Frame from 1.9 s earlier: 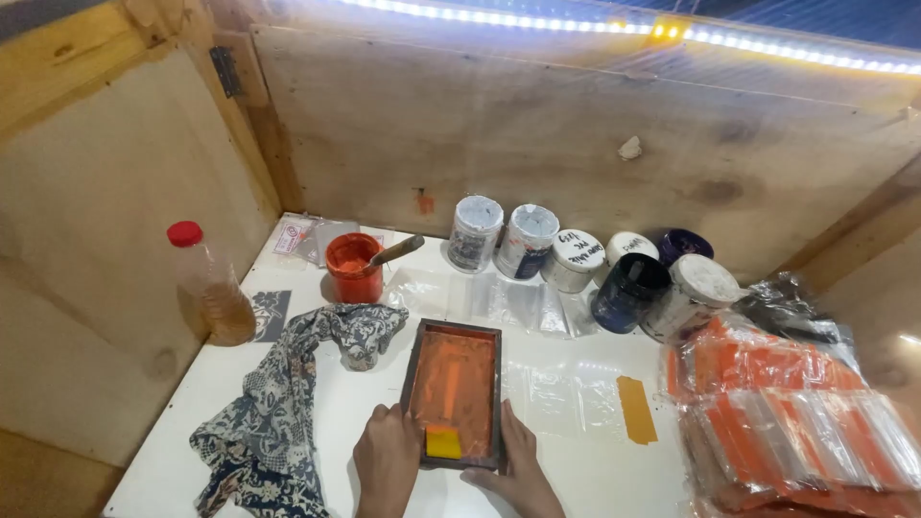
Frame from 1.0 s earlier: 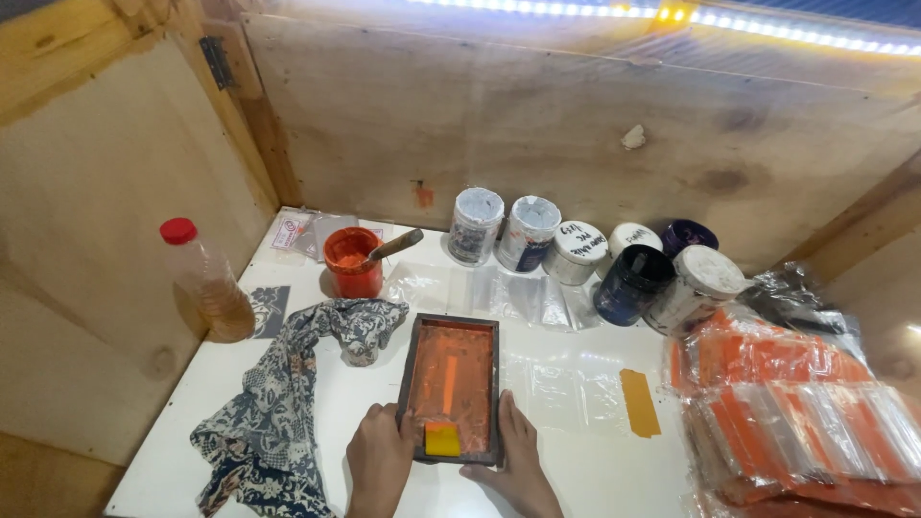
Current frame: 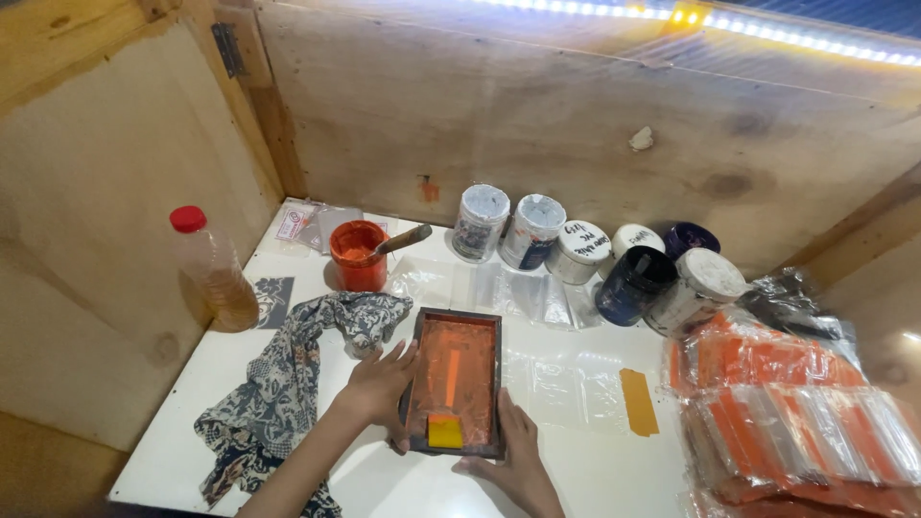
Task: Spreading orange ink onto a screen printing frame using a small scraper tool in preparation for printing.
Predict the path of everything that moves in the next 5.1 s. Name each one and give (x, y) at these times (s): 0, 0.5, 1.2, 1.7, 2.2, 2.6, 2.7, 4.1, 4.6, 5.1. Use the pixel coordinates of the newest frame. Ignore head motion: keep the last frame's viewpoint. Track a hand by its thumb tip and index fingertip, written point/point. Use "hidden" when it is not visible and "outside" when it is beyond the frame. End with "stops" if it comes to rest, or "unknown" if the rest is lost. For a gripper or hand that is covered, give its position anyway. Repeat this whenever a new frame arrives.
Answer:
small yellow scraper: (445, 430) (440, 406) (441, 365) (454, 424) (450, 379) (457, 354) (455, 336) (458, 334) (445, 369) (439, 414)
left hand: (403, 455)/(420, 353) (398, 456)/(419, 354) (397, 457)/(416, 357) (396, 461)/(418, 357) (395, 458)/(416, 353) (398, 440)/(414, 356) (400, 430)/(414, 357) (398, 455)/(417, 356) stops
right hand: (458, 464)/(507, 389) (463, 413)/(450, 413) (457, 382)/(443, 365) (459, 431)/(459, 418) (459, 391)/(452, 383) (470, 364)/(461, 356) (463, 340)/(456, 336) (482, 343)/(467, 340) (459, 393)/(450, 368) (457, 422)/(444, 409)

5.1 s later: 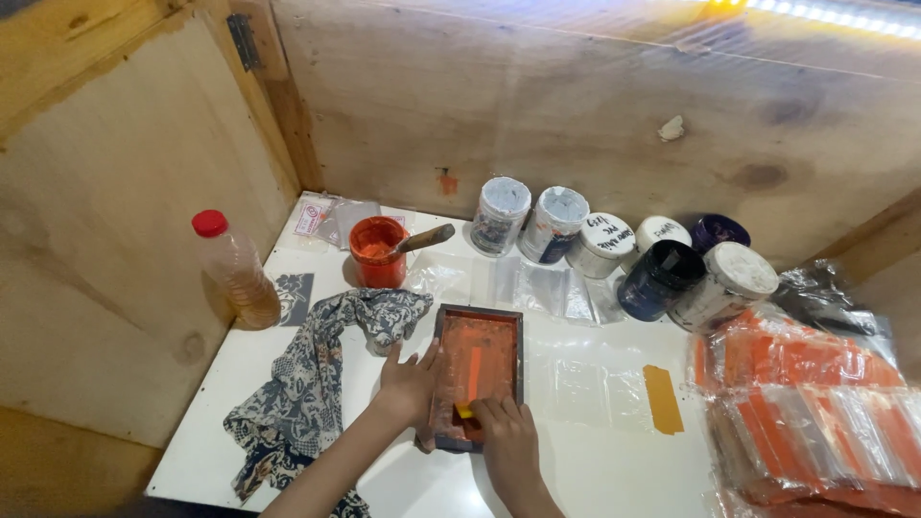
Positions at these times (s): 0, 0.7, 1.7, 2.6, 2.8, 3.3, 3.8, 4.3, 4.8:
small yellow scraper: (466, 411) (477, 403) (492, 380) (479, 378) (477, 360) (484, 332) (473, 361) (472, 415) (473, 384)
left hand: (430, 456)/(444, 355) (432, 455)/(447, 351) (432, 452)/(447, 352) (436, 455)/(445, 352) (425, 424)/(441, 357) (442, 420)/(440, 361) (431, 448)/(445, 352) (430, 440)/(444, 349) (433, 451)/(445, 348)
right hand: (485, 420)/(472, 407) (474, 417)/(478, 403) (513, 398)/(502, 383) (492, 376)/(489, 373) (482, 369)/(480, 359) (504, 339)/(489, 330) (476, 371)/(477, 362) (497, 428)/(477, 414) (478, 399)/(475, 386)

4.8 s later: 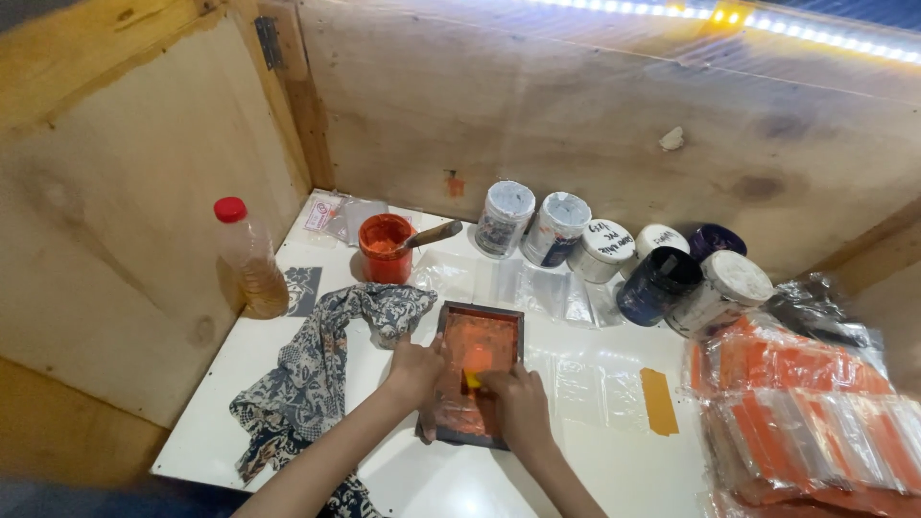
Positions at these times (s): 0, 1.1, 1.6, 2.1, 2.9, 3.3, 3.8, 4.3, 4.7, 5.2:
small yellow scraper: (473, 380) (473, 343) (472, 382) (480, 376) (487, 334) (481, 371) (479, 362) (482, 351) (471, 342) (456, 384)
left hand: (433, 443)/(447, 344) (441, 407)/(444, 351) (436, 440)/(445, 353) (431, 446)/(443, 355) (431, 413)/(438, 387) (430, 400)/(438, 403) (430, 397)/(440, 401) (431, 428)/(445, 378) (434, 444)/(437, 372) (433, 444)/(436, 370)
right hand: (478, 395)/(475, 381) (488, 349)/(479, 342) (478, 396)/(477, 381) (495, 382)/(487, 368) (496, 344)/(492, 334) (485, 381)/(489, 376) (489, 366)/(483, 362) (506, 359)/(491, 348) (481, 361)/(473, 340) (468, 393)/(459, 380)

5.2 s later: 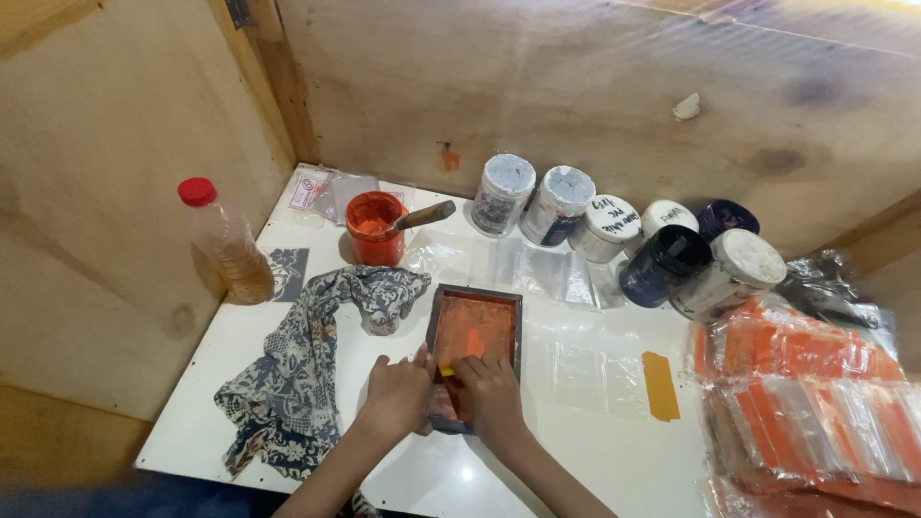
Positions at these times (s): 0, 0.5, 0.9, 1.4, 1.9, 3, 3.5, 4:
small yellow scraper: (449, 371) (440, 395) (456, 409) (484, 404) (465, 372) (464, 360) (470, 352) (469, 371)
left hand: (425, 432)/(428, 355) (425, 433)/(427, 360) (421, 432)/(422, 360) (432, 435)/(426, 355) (430, 434)/(425, 351) (423, 435)/(426, 368) (424, 438)/(423, 380) (426, 438)/(428, 370)
right hand: (462, 380)/(452, 367) (451, 395)/(447, 392) (461, 403)/(457, 400) (492, 392)/(478, 407) (474, 386)/(471, 383) (479, 384)/(467, 362) (487, 358)/(476, 346) (488, 375)/(474, 364)

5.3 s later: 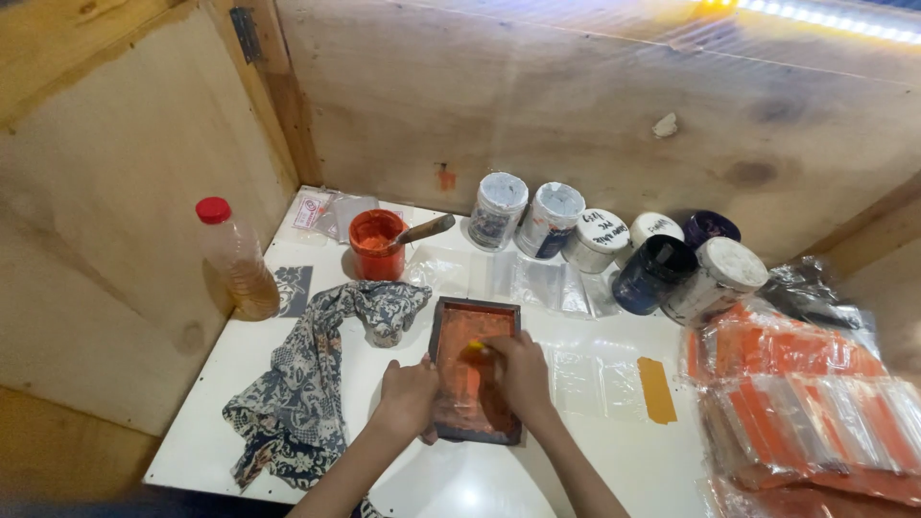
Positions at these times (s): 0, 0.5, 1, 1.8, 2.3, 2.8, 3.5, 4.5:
small yellow scraper: (476, 347) (474, 384) (476, 351) (481, 361) (474, 391) (472, 348) (476, 357) (474, 330)
right hand: (491, 353)/(480, 340) (466, 396)/(467, 389) (481, 362)/(481, 351) (495, 366)/(486, 354) (485, 397)/(482, 389) (475, 362)/(473, 344) (475, 365)/(480, 353) (476, 338)/(469, 334)

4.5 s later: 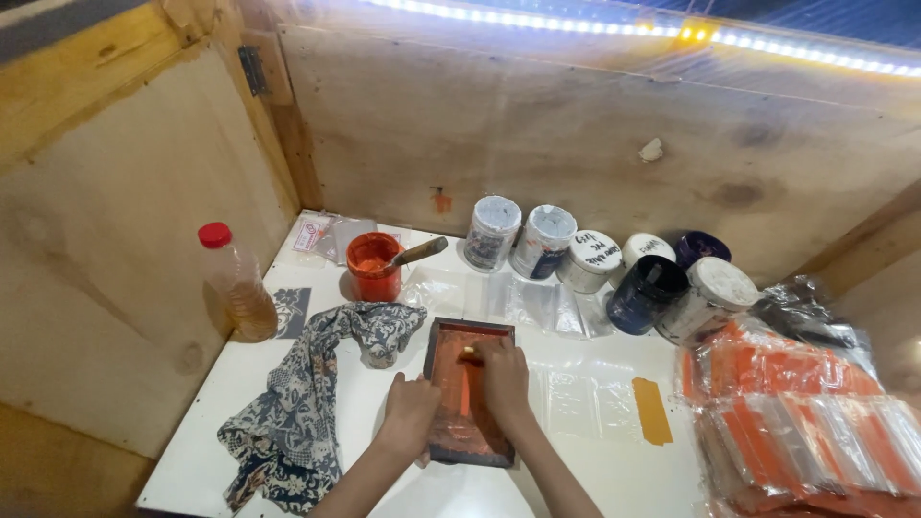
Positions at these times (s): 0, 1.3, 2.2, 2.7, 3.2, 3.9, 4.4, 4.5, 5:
small yellow scraper: (469, 351) (475, 341) (465, 398) (464, 417) (464, 367) (462, 443) stops
left hand: (418, 471)/(426, 418) (418, 435)/(428, 415) (419, 463)/(430, 417) (421, 468)/(430, 407) (421, 471)/(431, 404) (428, 460)/(416, 422) (430, 382)/(420, 389) (429, 382)/(422, 392) (428, 383)/(412, 391)
right hand: (471, 360)/(464, 356) (487, 349)/(478, 341) (481, 394)/(470, 393) (474, 430)/(469, 411) (462, 375)/(466, 372) (463, 461)/(466, 444) (547, 428)/(548, 410) stops

